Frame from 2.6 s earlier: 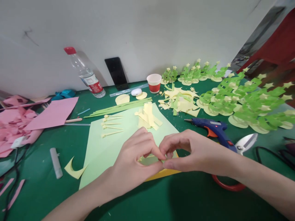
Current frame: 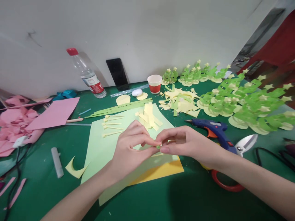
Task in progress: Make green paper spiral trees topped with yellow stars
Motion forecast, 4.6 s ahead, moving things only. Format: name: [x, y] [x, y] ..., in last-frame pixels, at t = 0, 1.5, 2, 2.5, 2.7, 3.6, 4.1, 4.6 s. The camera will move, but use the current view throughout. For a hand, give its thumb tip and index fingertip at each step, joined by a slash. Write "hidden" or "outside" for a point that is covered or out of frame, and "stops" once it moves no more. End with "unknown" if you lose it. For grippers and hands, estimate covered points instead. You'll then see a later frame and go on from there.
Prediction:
green paper spiral strip: [159, 147] [164, 133] [163, 135] [162, 134] [161, 135] [165, 134] [160, 139] [169, 145]
left hand: [161, 142]/[160, 148] [162, 142]/[158, 139] [162, 143]/[159, 140] [163, 144]/[159, 137] [164, 147]/[160, 140] [157, 134]/[160, 147] [160, 148]/[155, 142] [170, 158]/[159, 117]
right hand: [156, 151]/[155, 150] [163, 141]/[155, 133] [162, 143]/[154, 135] [164, 142]/[163, 139] [163, 138]/[162, 139] [170, 133]/[165, 130] [165, 141]/[158, 138] [161, 137]/[160, 141]

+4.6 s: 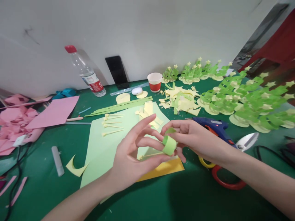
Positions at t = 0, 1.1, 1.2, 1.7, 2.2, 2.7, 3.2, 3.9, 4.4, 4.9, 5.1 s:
green paper spiral strip: [169, 144] [179, 115] [161, 113] [159, 125] [166, 127] [170, 122] [168, 125] [169, 124] [185, 101] [163, 125] [154, 130]
left hand: [170, 158]/[159, 115] [149, 128]/[148, 134] [152, 129]/[150, 134] [163, 143]/[163, 149] [156, 141]/[146, 154] [159, 143]/[166, 158] [164, 145]/[164, 158] [166, 145]/[164, 144] [159, 141]/[159, 153] [157, 134]/[159, 135] [146, 128]/[152, 129]
right hand: [161, 136]/[160, 140] [220, 76]/[211, 79] [201, 90]/[194, 90] [160, 136]/[169, 143] [159, 141]/[166, 145] [172, 119]/[182, 126] [165, 132]/[174, 137] [169, 127]/[179, 134] [182, 106]/[203, 119] [165, 140]/[167, 142] [171, 126]/[166, 122]

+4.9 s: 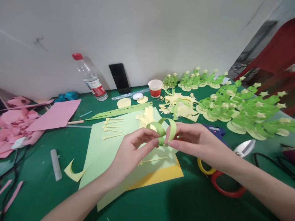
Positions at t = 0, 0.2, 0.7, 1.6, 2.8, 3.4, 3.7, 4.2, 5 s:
green paper spiral strip: [163, 130] [154, 135] [164, 150] [167, 149] [160, 156] [163, 172] [172, 161] [172, 148] [167, 146]
left hand: [157, 139]/[159, 140] [147, 133]/[153, 134] [154, 151]/[163, 158] [146, 131]/[155, 135] [154, 143]/[162, 147] [158, 142]/[158, 143] [159, 139]/[162, 132] [180, 172]/[175, 139] [170, 145]/[172, 132]
right hand: [166, 145]/[167, 147] [171, 132]/[166, 128] [158, 139]/[153, 133] [179, 163]/[166, 147] [166, 140]/[167, 144] [163, 142]/[165, 145] [169, 131]/[175, 140] [180, 121]/[185, 127] [175, 139]/[182, 147]

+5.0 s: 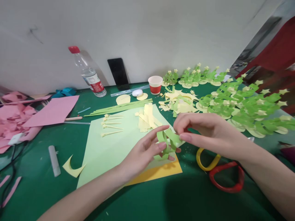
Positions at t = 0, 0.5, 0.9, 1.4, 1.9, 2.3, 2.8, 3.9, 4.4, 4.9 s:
green paper spiral strip: [167, 143] [165, 140] [169, 145] [169, 154] [160, 165] [158, 153] [160, 154] [162, 178] [166, 163] [167, 167]
yellow paper stick with star top: [151, 158] [151, 158] [151, 158] [151, 158] hidden hidden hidden [173, 134] [167, 137] [169, 140]
left hand: [170, 142]/[172, 128] [160, 133]/[169, 124] [176, 169]/[175, 131] [157, 131]/[160, 126] [166, 149]/[163, 150] [164, 150]/[162, 155] [164, 151]/[165, 159] [168, 163]/[167, 169] [168, 153]/[166, 158] [172, 158]/[170, 164]
right hand: [176, 135]/[182, 143] [174, 129]/[179, 137] [173, 133]/[181, 138] [167, 144]/[176, 146] [160, 155]/[163, 156] [160, 152]/[162, 152] [165, 135]/[162, 137] [167, 139]/[170, 148] [165, 149]/[168, 153] [162, 140]/[166, 145]

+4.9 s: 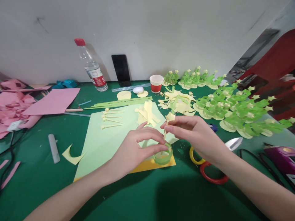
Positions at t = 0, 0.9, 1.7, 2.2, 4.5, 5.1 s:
green paper spiral strip: [163, 154] [165, 152] [157, 151] stops
yellow paper stick with star top: [166, 131] [163, 136] [157, 136] [155, 134] [154, 134] [157, 133]
blue hot glue gun: [212, 128] [212, 128] [211, 127] [193, 124] [197, 130] [197, 125]
left hand: [168, 147]/[166, 152] [167, 146]/[167, 151] [162, 139]/[163, 141] stops
right hand: [161, 130]/[164, 136] [165, 133]/[164, 133] [212, 134]/[218, 136] [185, 137]/[196, 136] [190, 145]/[201, 148] [192, 132]/[204, 130]

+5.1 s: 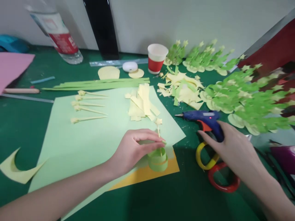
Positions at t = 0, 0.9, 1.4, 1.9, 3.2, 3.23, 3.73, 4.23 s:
yellow paper stick with star top: [159, 135] [212, 150] [209, 148] [218, 142] hidden hidden hidden hidden

